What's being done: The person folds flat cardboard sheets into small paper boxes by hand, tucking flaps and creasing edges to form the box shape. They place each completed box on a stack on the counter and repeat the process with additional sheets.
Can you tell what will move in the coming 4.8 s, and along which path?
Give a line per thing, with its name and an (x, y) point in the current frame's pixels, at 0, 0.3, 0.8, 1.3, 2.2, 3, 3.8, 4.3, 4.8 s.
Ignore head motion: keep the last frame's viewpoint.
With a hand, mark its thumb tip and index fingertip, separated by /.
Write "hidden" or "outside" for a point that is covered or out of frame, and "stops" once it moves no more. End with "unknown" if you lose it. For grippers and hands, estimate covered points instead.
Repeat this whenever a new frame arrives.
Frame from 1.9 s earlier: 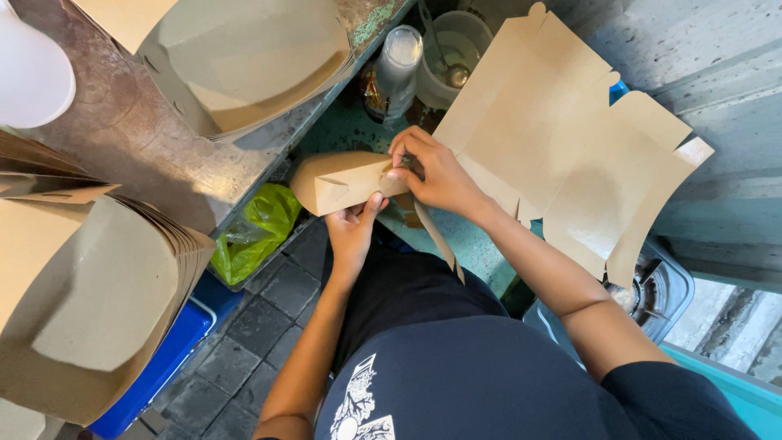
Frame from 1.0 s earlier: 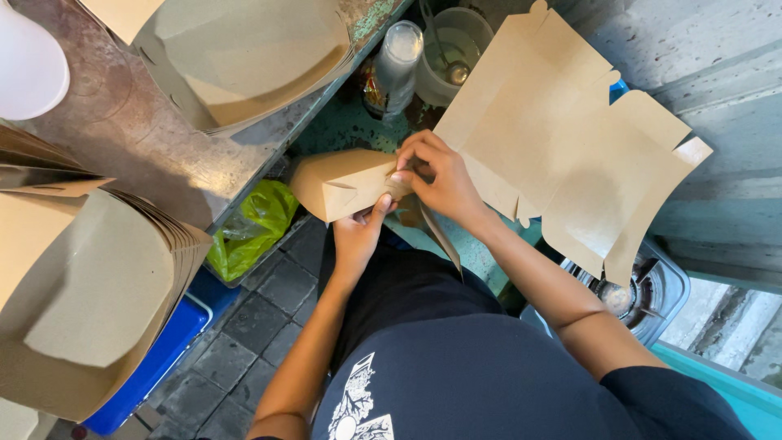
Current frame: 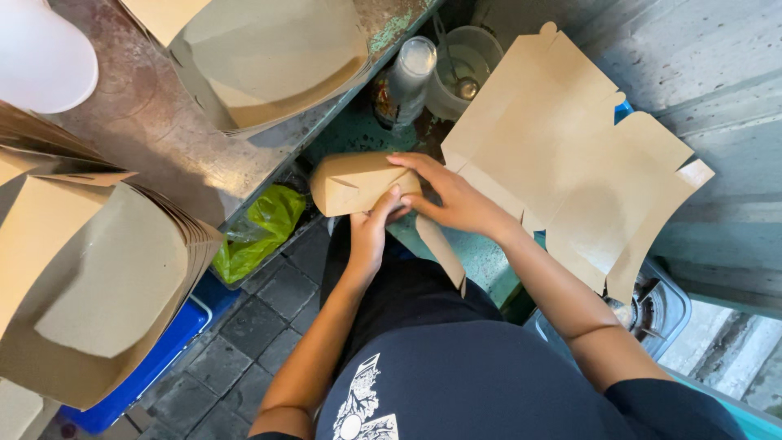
brown cardboard takeaway box: (373, 189) (376, 207) (393, 196) (396, 185) (390, 206) (392, 181) (355, 189) (405, 182) (387, 173)
left hand: (394, 192)/(397, 184) (391, 245)/(396, 210) (323, 180)/(346, 165) (369, 148)/(378, 172) (379, 185)/(373, 197) (372, 195)/(388, 200) (393, 222)/(396, 213) (420, 215)/(428, 209) (414, 216)/(414, 213)
right hand: (404, 202)/(390, 157) (444, 214)/(410, 168) (457, 237)/(435, 207) (405, 153)/(395, 118) (401, 183)/(401, 180) (385, 221)/(389, 213) (430, 221)/(419, 224) (460, 231)/(455, 235) (430, 222)/(433, 228)

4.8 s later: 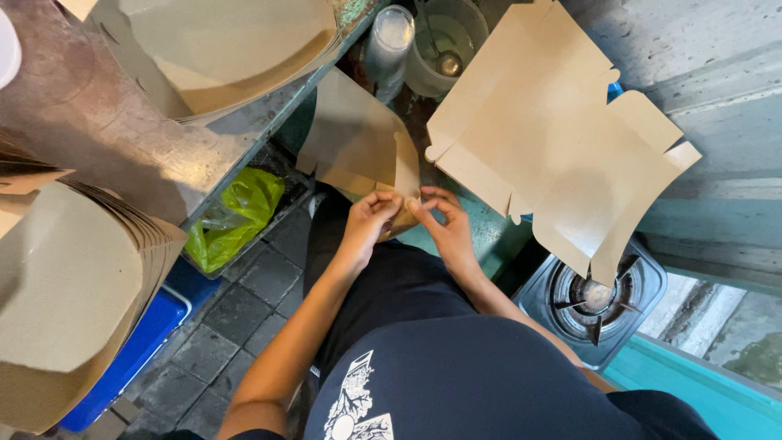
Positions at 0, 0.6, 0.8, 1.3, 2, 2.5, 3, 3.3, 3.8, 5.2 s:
brown cardboard takeaway box: (367, 156) (374, 155) (372, 156) (369, 159) (363, 163) (356, 176) (353, 177) (357, 183) (362, 179) (361, 192)
left hand: (396, 201)/(397, 198) (404, 196)/(404, 200) (400, 194)/(397, 203) (393, 201)/(387, 211) (378, 196)/(379, 192) (354, 216)/(359, 208) (357, 207)/(365, 208) (365, 205)/(369, 206) (381, 203)/(373, 206) (371, 216)/(375, 215)
right hand: (413, 208)/(416, 213) (426, 205)/(430, 211) (419, 210)/(425, 213) (407, 219)/(412, 221) (381, 230)/(388, 229) (378, 178)/(383, 179) (364, 208)/(365, 201) (388, 219)/(383, 219) (417, 230)/(399, 220) (390, 219)/(396, 229)

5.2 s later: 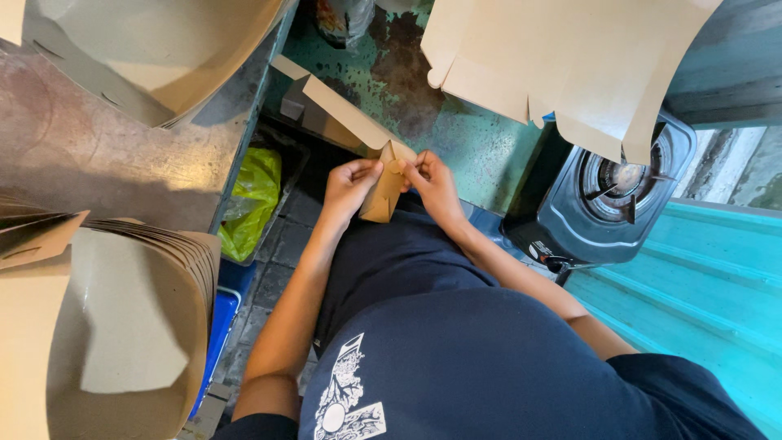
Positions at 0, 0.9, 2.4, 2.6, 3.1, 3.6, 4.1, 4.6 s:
brown cardboard takeaway box: (364, 142) (368, 140) (367, 136) (370, 138) (367, 137) (365, 131) (389, 141) (369, 120)
left hand: (381, 163)/(384, 161) (391, 167)/(391, 165) (397, 160)/(396, 159) (401, 161)/(400, 161) (399, 160)/(397, 160) (409, 161)/(395, 162) (389, 158)/(370, 122) (330, 101)/(323, 90)
right hand: (402, 161)/(410, 169) (410, 169)/(422, 185) (433, 162)/(426, 161) (428, 162)/(424, 162) (423, 161)/(421, 160) (418, 159)/(426, 164) (417, 148)/(412, 119) (401, 146)/(386, 125)

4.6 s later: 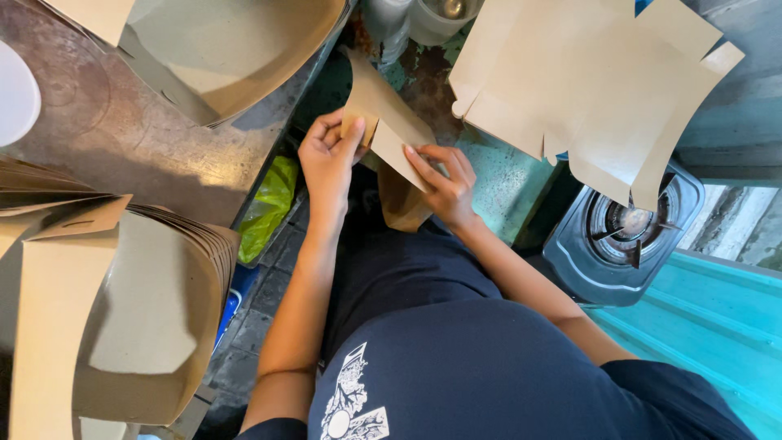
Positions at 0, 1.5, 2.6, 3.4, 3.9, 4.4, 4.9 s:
brown cardboard takeaway box: (391, 141) (416, 154) (413, 150) (396, 172) (386, 148) (372, 149) (373, 184)
left hand: (357, 120)/(351, 109) (440, 164)/(434, 168) (434, 168)/(433, 153) (416, 163)/(431, 157) (348, 142)/(350, 133) (346, 143)/(364, 149) (346, 154)/(342, 177)
right hand: (418, 168)/(406, 147) (455, 157)/(454, 148) (447, 157)/(450, 150) (460, 155)/(468, 123) (453, 180)/(460, 153) (405, 167)/(400, 155) (383, 166)/(382, 154)

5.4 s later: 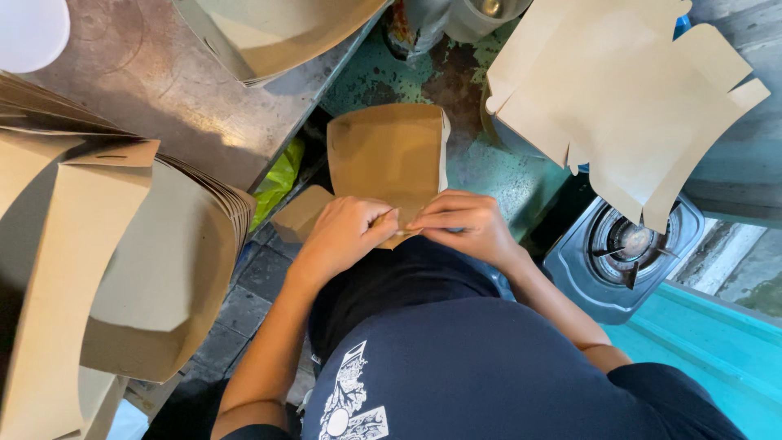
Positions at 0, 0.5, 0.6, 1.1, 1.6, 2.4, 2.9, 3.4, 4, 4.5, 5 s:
brown cardboard takeaway box: (381, 181) (396, 181) (398, 177) (390, 161) (390, 165) (406, 140) (409, 147) (410, 160) (410, 196) (425, 166) (443, 154)
left hand: (394, 219)/(384, 224) (398, 216)/(384, 204) (394, 217)/(377, 200) (395, 221)/(391, 216) (396, 213)/(395, 206) (401, 187)/(403, 179) (405, 185)/(407, 178) (402, 180)/(401, 164) (385, 147)/(360, 118) (416, 192)/(368, 55) (430, 197)/(379, 32)
right hand: (424, 231)/(417, 220) (423, 228)/(415, 216) (422, 229)/(414, 216) (416, 226)/(420, 222) (413, 223)/(418, 220) (416, 199)/(423, 197) (419, 197)/(420, 190) (414, 190)/(416, 184) (416, 211)/(415, 186) (487, 170)/(497, 165) (515, 107)/(516, 125)

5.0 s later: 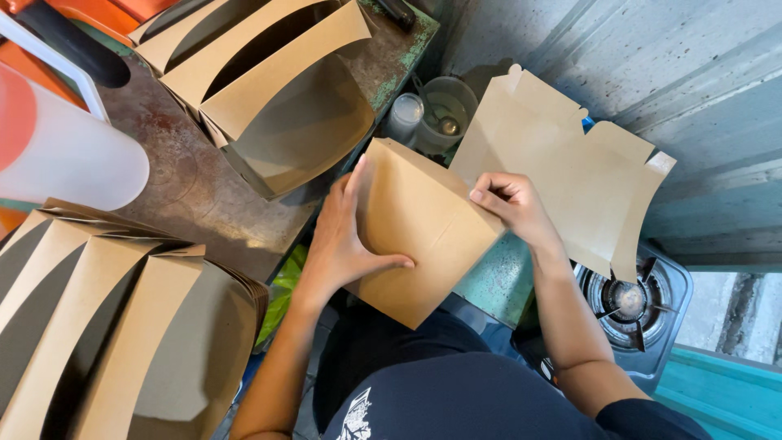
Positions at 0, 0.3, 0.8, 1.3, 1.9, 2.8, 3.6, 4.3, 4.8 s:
brown cardboard takeaway box: (422, 232) (408, 202) (411, 207) (436, 138) (363, 125) (343, 83) (292, 79) (311, 102) (302, 96)
left hand: (414, 267)/(358, 153) (390, 221)/(362, 174) (425, 257)/(381, 236) (431, 284)/(380, 211) (310, 150)/(310, 184) (247, 123)/(245, 107) (224, 116)/(224, 121) (246, 150)/(234, 138) (315, 123)/(283, 103)
right hand: (474, 191)/(479, 205) (473, 170)/(473, 187) (504, 189)/(497, 197) (440, 260)/(446, 245) (424, 116)/(426, 67) (376, 79)/(385, 34) (362, 91)/(362, 64) (365, 107)/(362, 77) (306, 115)/(297, 84)

